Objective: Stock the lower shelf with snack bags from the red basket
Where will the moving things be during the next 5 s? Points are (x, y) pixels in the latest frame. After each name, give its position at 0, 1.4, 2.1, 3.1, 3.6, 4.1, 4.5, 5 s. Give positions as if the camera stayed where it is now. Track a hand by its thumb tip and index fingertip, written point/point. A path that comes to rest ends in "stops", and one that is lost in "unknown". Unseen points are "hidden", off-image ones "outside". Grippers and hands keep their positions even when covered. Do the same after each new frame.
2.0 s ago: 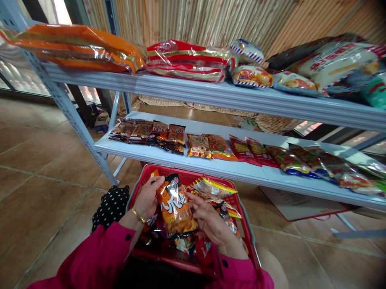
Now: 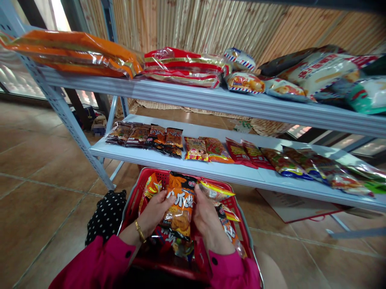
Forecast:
orange and black snack bag: (180, 204) (173, 188) (175, 181) (173, 179) (174, 177) (171, 172) (163, 143) (157, 126)
left hand: (179, 197)/(181, 193) (172, 188)/(173, 186) (171, 189)/(170, 185) (168, 197)/(166, 181) (166, 195)/(167, 181) (164, 186)/(164, 176) (155, 156)/(152, 153) (150, 132)/(147, 132)

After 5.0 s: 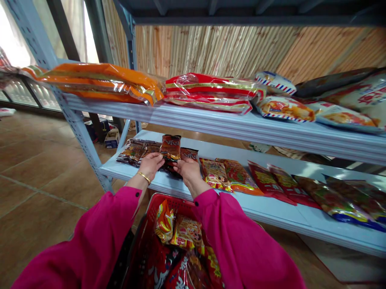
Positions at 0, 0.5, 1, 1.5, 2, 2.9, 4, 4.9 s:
yellow and red striped prawn cracker bag: (188, 232) (188, 232) (188, 232) (188, 232) (189, 235) (187, 233) (201, 234) (215, 267)
left hand: (164, 156)/(160, 156) (163, 156)/(159, 157) (164, 157)/(159, 160) (165, 180)/(163, 182) (180, 237)/(186, 230) (180, 238)/(182, 229) (184, 232)/(185, 230) (202, 259)/(206, 236)
right hand: (176, 160)/(179, 156) (176, 159)/(179, 156) (181, 165)/(184, 160) (192, 192)/(194, 188) (203, 239)/(197, 231) (204, 247)/(195, 239) (229, 239)/(223, 236) (248, 249)/(246, 246)

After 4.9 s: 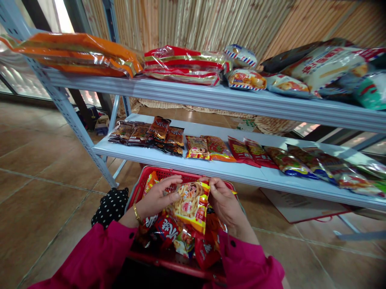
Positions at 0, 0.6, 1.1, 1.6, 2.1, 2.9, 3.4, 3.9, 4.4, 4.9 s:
yellow and red striped prawn cracker bag: (191, 204) (199, 222) (187, 192) (185, 192) (180, 198) (180, 205) (179, 207) (182, 205) (180, 199) (180, 201)
left hand: (178, 195)/(183, 183) (180, 221)/(191, 209) (183, 195)/(179, 185) (184, 191)/(183, 186) (179, 177)/(180, 175) (180, 180)/(181, 179) (175, 175)/(177, 177) (181, 182)/(182, 184) (180, 179)/(180, 178) (177, 177)/(180, 178)
right hand: (211, 185)/(211, 186) (208, 183)/(203, 177) (198, 183)/(196, 175) (197, 183)/(194, 176) (192, 187)/(190, 180) (199, 177)/(198, 178) unknown

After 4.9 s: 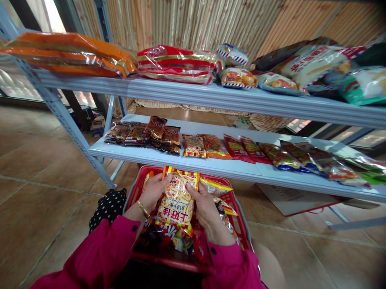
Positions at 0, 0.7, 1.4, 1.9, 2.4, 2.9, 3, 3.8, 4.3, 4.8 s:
yellow and red striped prawn cracker bag: (177, 199) (184, 190) (181, 179) (178, 175) (179, 175) (181, 177) (180, 178) (183, 185) (178, 189) (178, 191)
left hand: (174, 175)/(176, 176) (181, 187)/(180, 185) (176, 181)/(177, 177) (176, 185)/(174, 180) (177, 186)/(175, 181) (177, 186)/(178, 180) (177, 185)/(179, 181) (180, 191)/(178, 181) (179, 188)/(179, 181) (178, 187)/(175, 177)
right hand: (188, 184)/(187, 178) (197, 179)/(195, 178) (187, 188)/(187, 184) (188, 191)/(188, 184) (190, 189)/(190, 185) (190, 189)/(191, 186) (190, 189)/(191, 187) (192, 189)/(191, 182) (187, 195)/(185, 185) (187, 195)/(185, 186)

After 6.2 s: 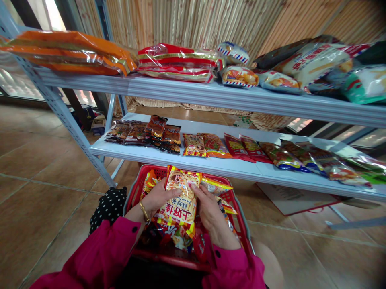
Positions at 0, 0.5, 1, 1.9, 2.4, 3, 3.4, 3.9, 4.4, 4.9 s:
yellow and red striped prawn cracker bag: (180, 200) (183, 204) (181, 202) (180, 179) (191, 166) (204, 144) (199, 135) (195, 137) stops
left hand: (184, 192)/(182, 183) (185, 196)/(185, 186) (184, 193)/(182, 183) (175, 176)/(175, 172) (187, 176)/(184, 173) (193, 157)/(191, 155) (190, 146)/(189, 147) (186, 148)/(185, 148) (183, 148)/(182, 148) (165, 161)/(166, 159)
right hand: (193, 185)/(190, 181) (200, 178)/(199, 178) (204, 177)/(194, 176) (191, 195)/(192, 187) (202, 185)/(205, 179) (213, 157)/(218, 155) (207, 145)/(210, 144) (203, 144)/(205, 144) (202, 147)/(206, 145) (206, 160)/(209, 159)

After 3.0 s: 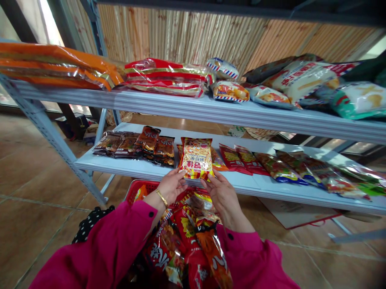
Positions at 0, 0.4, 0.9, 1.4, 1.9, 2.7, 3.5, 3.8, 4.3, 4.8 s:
yellow and red striped prawn cracker bag: (197, 160) (192, 149) (188, 150) (187, 150) stops
orange and yellow Mimi snack bag: (141, 193) (141, 193) (141, 193) (141, 193) (141, 193) (148, 202) (169, 202) (166, 203) (177, 210) (176, 219)
left hand: (185, 173)/(183, 170) (183, 160)/(182, 161) (179, 161)/(177, 161) (176, 161)/(175, 161) (156, 177)/(157, 176) (147, 207)/(145, 195) (159, 221)/(174, 203) (162, 237)/(183, 226) (163, 240)/(162, 199) (153, 200)/(170, 206)
right hand: (207, 174)/(212, 171) (201, 159)/(204, 158) (196, 157)/(199, 156) (196, 160)/(199, 158) (200, 175)/(203, 174) (179, 206)/(181, 203) (180, 199)/(172, 202) (182, 202)/(175, 205) (190, 209)/(184, 208) (192, 228)/(187, 216)

